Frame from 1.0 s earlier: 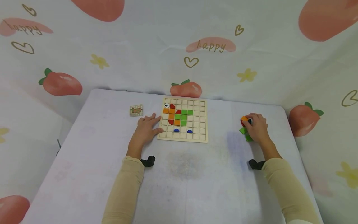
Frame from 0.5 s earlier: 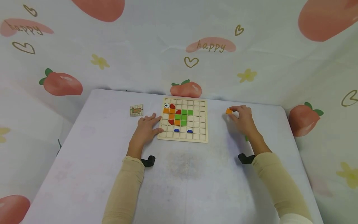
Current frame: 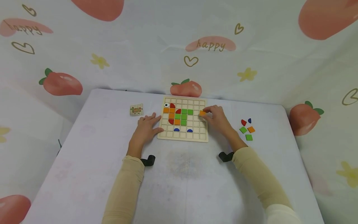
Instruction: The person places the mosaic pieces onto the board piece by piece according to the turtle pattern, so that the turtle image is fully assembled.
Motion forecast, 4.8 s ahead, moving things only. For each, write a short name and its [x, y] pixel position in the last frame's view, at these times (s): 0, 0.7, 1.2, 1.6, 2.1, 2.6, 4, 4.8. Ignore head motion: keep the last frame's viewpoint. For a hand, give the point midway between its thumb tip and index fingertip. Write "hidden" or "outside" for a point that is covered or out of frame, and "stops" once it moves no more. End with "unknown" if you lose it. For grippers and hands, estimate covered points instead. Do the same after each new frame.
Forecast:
orange square tile: [202, 114] [191, 117] stops
red quarter-circle tile: [244, 123] [244, 123] [244, 123] [244, 123] [244, 123] hidden [239, 118] [213, 115]
right hand: [202, 114] [189, 118] [190, 116] [196, 114] [209, 116] [231, 116] [238, 117] [212, 116]

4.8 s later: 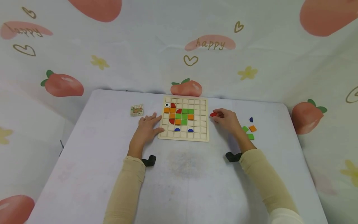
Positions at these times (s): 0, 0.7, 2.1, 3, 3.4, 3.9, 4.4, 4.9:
red quarter-circle tile: [214, 114] [199, 111] stops
green square tile: [245, 129] [245, 129] [245, 129] [245, 129] [245, 129] [244, 129] [239, 125] [219, 120]
right hand: [212, 115] [196, 112] [205, 108] [228, 121] [238, 125] [243, 130] [238, 126] [218, 120]

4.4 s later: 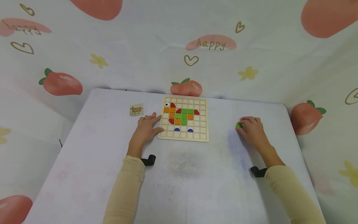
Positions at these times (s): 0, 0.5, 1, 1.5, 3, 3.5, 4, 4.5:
green square tile: [239, 126] [219, 120] [200, 117] [197, 117] stops
right hand: [238, 127] [218, 120] [198, 119] [195, 118] [219, 114] [237, 115] [248, 118] [252, 121]

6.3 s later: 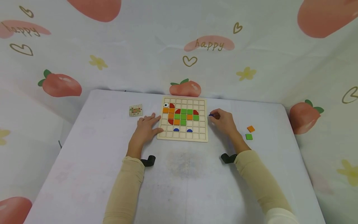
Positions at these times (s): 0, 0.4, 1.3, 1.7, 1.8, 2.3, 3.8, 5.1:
blue semicircle tile: [211, 115] [204, 116] stops
right hand: [210, 116] [202, 117] [202, 118] [202, 118] [202, 119] [209, 112] [246, 122] [247, 125]

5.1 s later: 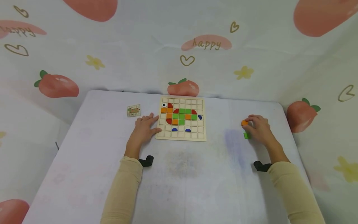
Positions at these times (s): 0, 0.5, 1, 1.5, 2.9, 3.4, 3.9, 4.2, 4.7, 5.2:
orange square tile: [244, 123] [220, 116] [197, 119] [189, 121] stops
right hand: [245, 125] [220, 117] [195, 119] [186, 122] unknown

